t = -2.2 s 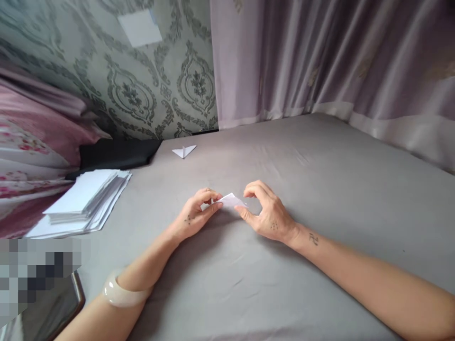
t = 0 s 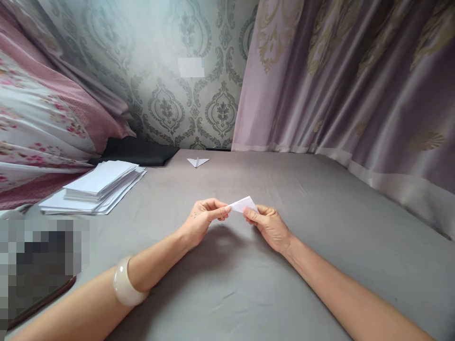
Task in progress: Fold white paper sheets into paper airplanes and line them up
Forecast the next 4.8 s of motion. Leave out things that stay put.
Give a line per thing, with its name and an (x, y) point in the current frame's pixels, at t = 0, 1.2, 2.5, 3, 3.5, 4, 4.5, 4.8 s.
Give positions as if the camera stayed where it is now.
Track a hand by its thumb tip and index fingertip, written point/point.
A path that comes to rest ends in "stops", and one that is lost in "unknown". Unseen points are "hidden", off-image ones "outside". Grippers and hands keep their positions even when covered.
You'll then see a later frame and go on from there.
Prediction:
white paper airplane: (243, 205) (250, 222) (246, 219) (245, 211) (235, 209) stops
left hand: (232, 208)/(228, 214) (237, 221)/(235, 228) (238, 219)/(229, 233) (240, 216)/(232, 229) (234, 208)/(229, 203) (226, 213)/(228, 215) (225, 219)/(234, 223) (223, 216)/(230, 219)
right hand: (245, 211)/(247, 219) (243, 221)/(241, 225) (244, 225)/(247, 227) (246, 217)/(239, 209) (239, 208)/(241, 197) (241, 213)/(236, 213) (239, 219)/(230, 220) (237, 222)/(231, 222)

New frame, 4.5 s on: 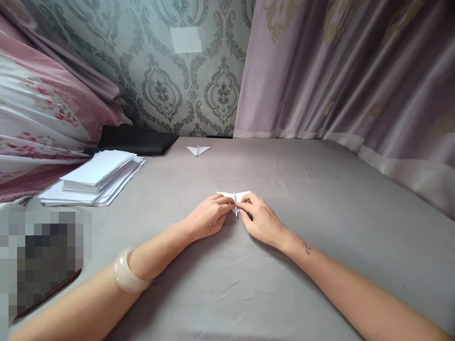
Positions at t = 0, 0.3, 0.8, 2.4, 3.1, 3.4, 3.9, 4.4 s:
white paper airplane: (235, 201) (236, 201) (239, 197) (233, 159) (226, 153) stops
left hand: (229, 210)/(238, 213) (226, 207)/(234, 209) (226, 210)/(235, 211) (208, 187)/(212, 183) (208, 183)/(212, 181) (207, 183)/(211, 181) (206, 182)/(211, 181) (206, 186)/(210, 183)
right hand: (243, 209)/(234, 210) (241, 212)/(234, 212) (232, 214)/(232, 216) (236, 167)/(240, 169) unknown

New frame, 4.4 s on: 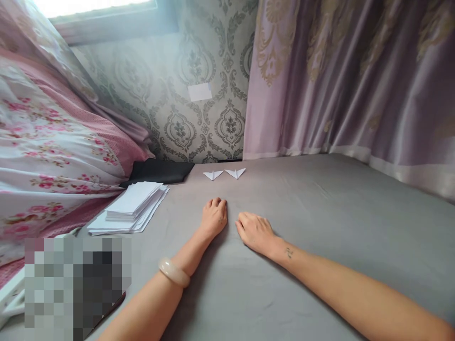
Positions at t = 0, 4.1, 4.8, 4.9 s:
white square paper sheet: hidden hidden (218, 189) (237, 210)
right hand: (238, 223)/(239, 225) (237, 220)/(244, 227) (250, 193)/(242, 207) (259, 189)/(246, 208)

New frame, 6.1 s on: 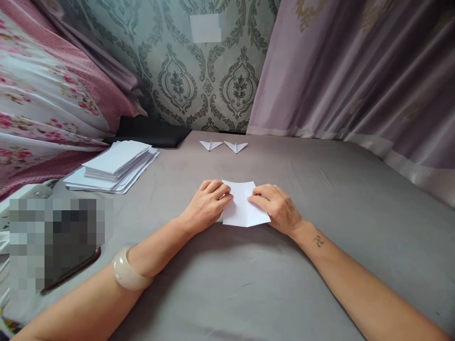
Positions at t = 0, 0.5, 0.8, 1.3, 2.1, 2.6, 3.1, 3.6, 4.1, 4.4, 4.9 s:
left hand: (219, 199)/(231, 202) (227, 204)/(227, 207) (228, 204)/(220, 212) (226, 198)/(219, 211) (227, 201)/(220, 210) (226, 199)/(219, 209) (225, 200)/(218, 208) (224, 199)/(235, 197) (228, 199)/(234, 201) (224, 204)/(234, 202) (220, 205)/(235, 198)
right hand: (260, 202)/(250, 202) (253, 207)/(248, 207) (251, 202)/(256, 214) (253, 201)/(263, 213) (256, 204)/(264, 215) (256, 204)/(265, 214) (257, 203)/(264, 212) (255, 205)/(240, 196) (249, 212)/(239, 205) (234, 223)/(230, 206) (236, 225)/(234, 208)

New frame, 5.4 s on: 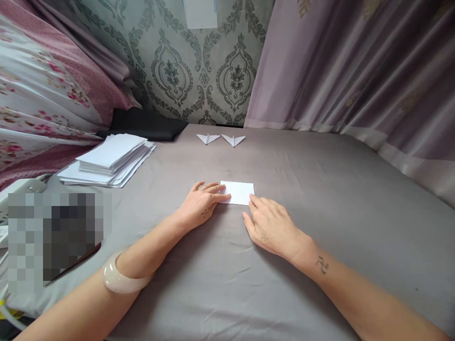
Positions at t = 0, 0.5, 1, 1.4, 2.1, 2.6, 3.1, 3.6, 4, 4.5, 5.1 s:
white square paper sheet: (237, 193) (237, 192) (237, 193) (238, 191) (242, 191) (244, 190) (240, 190) (232, 186) (229, 191) (228, 188) (224, 184)
left hand: (216, 198)/(230, 198) (207, 205)/(220, 210) (215, 192)/(220, 193) (227, 193)/(221, 189) (232, 197)/(227, 191) (231, 196)/(229, 187) (231, 190)/(230, 188) (213, 182)/(209, 185) (206, 189)/(210, 183) (224, 210)/(228, 207) (224, 199)/(225, 206)
right hand: (246, 213)/(248, 210) (257, 212)/(258, 221) (261, 196)/(257, 195) (248, 198)/(250, 191) (245, 204)/(248, 179) (243, 198)/(248, 179) (248, 192)/(245, 196) (253, 195)/(246, 204) (253, 200)/(242, 207) (246, 204)/(232, 193) (242, 189)/(245, 201)

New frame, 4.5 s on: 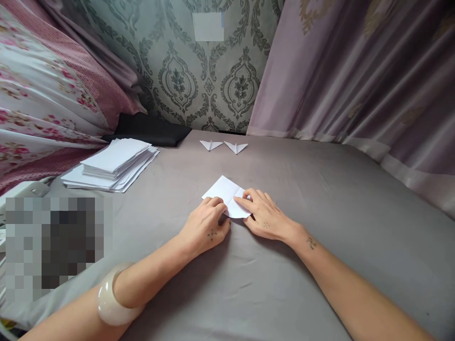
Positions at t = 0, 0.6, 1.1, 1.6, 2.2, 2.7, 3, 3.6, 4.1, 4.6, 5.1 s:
left hand: (226, 219)/(229, 217) (226, 208)/(226, 215) (224, 207)/(223, 214) (224, 208)/(222, 214) (218, 210)/(219, 205) (223, 203)/(229, 201) (223, 205)/(235, 202) stops
right hand: (248, 214)/(233, 202) (244, 199)/(247, 211) (242, 196)/(247, 204) (242, 197)/(247, 203) (241, 197)/(247, 203) (241, 197)/(246, 203) (241, 197)/(246, 202) (244, 198)/(252, 204) (247, 209)/(240, 202) (233, 224)/(228, 209) (240, 222)/(239, 206)

